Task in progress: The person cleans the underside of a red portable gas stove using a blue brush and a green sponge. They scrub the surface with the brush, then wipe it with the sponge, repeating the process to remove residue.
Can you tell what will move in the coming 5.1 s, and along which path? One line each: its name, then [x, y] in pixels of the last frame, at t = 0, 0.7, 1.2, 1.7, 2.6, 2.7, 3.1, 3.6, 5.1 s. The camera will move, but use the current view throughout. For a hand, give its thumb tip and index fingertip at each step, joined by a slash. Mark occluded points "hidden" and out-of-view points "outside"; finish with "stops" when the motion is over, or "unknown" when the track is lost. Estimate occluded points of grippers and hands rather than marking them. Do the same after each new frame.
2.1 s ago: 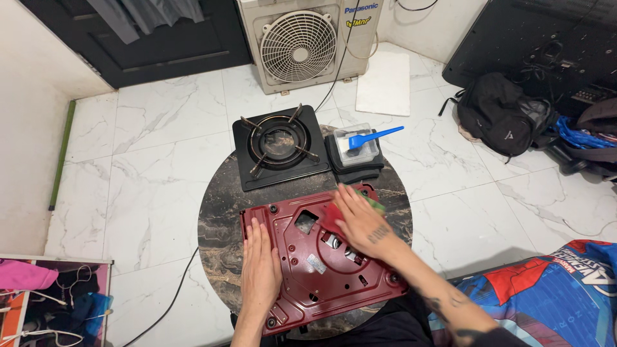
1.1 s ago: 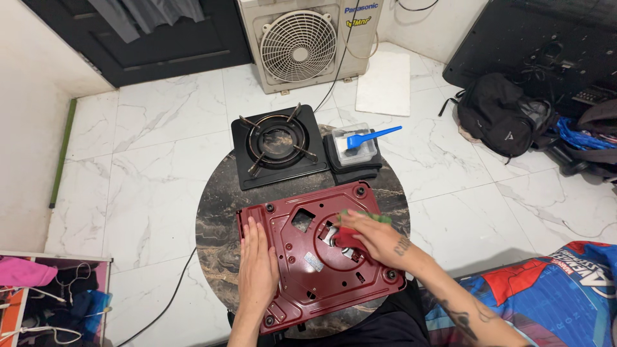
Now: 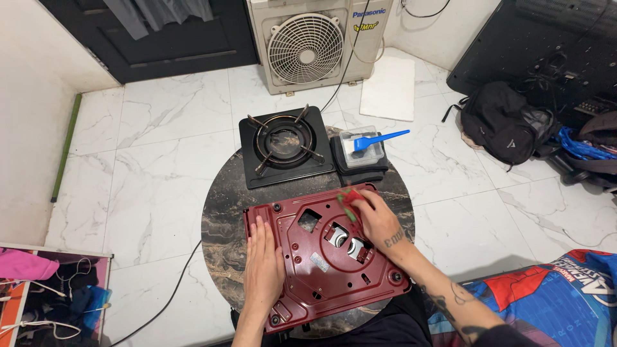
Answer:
green and red sponge cloth: [351, 202] [303, 201] [342, 192] [307, 200] [331, 197] [346, 193] [345, 197] [257, 247] [252, 225]
left hand: [278, 247]/[264, 221] [279, 249]/[266, 223] [279, 249]/[267, 223] [280, 247]/[266, 222] [278, 249]/[267, 223] [278, 249]/[267, 223] [268, 246]/[259, 221] [256, 268]/[251, 248] [248, 266]/[245, 247]
right hand: [360, 208]/[354, 197] [304, 216]/[298, 188] [344, 197]/[344, 177] [312, 204]/[304, 184] [336, 204]/[322, 186] [354, 203]/[344, 183] [351, 190]/[346, 178] [264, 263]/[256, 238] [262, 239]/[252, 217]

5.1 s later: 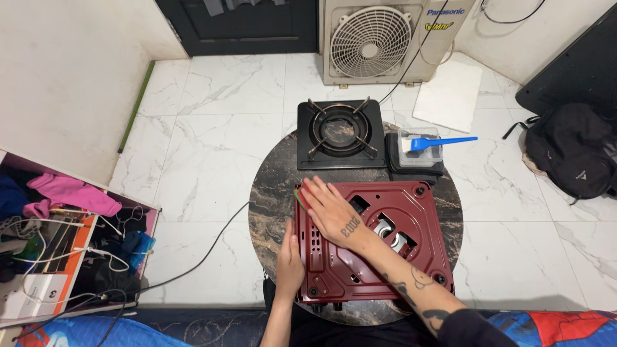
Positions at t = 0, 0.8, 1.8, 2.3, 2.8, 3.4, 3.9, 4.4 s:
green and red sponge cloth: [304, 198] [324, 228] [323, 218] [337, 246] [351, 258] [336, 262] [327, 230] [342, 218]
left hand: [293, 236]/[290, 219] [315, 243]/[312, 217] [316, 229]/[312, 206] [325, 230]/[311, 205] stops
right hand: [311, 212]/[305, 190] [329, 242]/[327, 216] [328, 229]/[330, 207] [341, 258]/[343, 232] [357, 276]/[358, 247] [343, 282]/[342, 254] [331, 248]/[331, 222] [343, 234]/[344, 210]

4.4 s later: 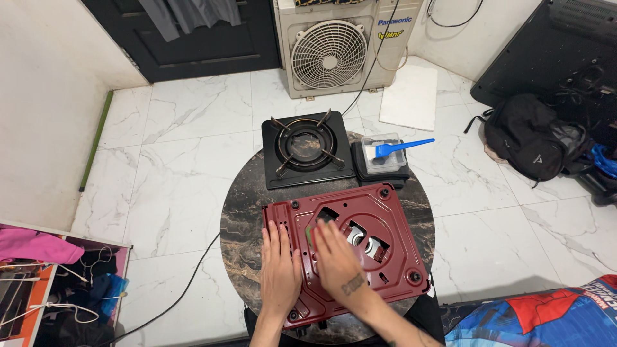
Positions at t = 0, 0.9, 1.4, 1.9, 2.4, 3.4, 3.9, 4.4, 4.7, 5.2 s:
green and red sponge cloth: [314, 236] [347, 197] [371, 206] [363, 198] [353, 199] [357, 203] [373, 216] [375, 219] [377, 219] [369, 216]
right hand: [317, 253]/[315, 228] [354, 208]/[343, 186] [377, 218]/[371, 194] [369, 210]/[363, 190] [359, 206]/[353, 185] [364, 212]/[359, 196] [382, 227]/[373, 208] [386, 231]/[376, 211] [386, 231]/[376, 208] [380, 227]/[370, 206]

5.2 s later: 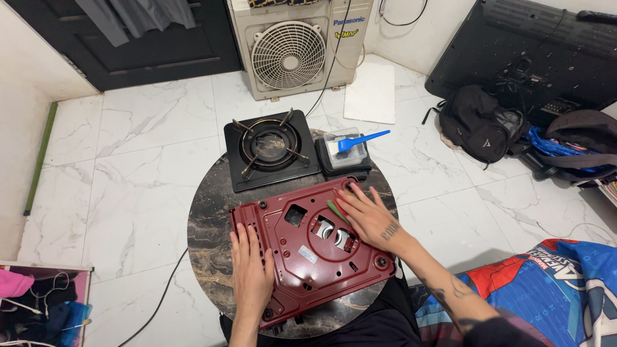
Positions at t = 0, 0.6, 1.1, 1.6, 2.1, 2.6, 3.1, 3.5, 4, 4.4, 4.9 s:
green and red sponge cloth: [338, 209] [336, 204] [341, 209] [346, 213] [326, 198] [347, 215] [282, 233] [330, 241] [301, 275] [326, 265] [326, 266]
right hand: [350, 218]/[338, 199] [346, 211]/[333, 194] [351, 216]/[339, 200] [355, 227]/[346, 203] [338, 207]/[327, 190] [360, 222]/[348, 206] [298, 239]/[281, 222] [339, 255]/[331, 231] [313, 302]/[309, 271] [330, 295]/[324, 265] [327, 285]/[321, 259]

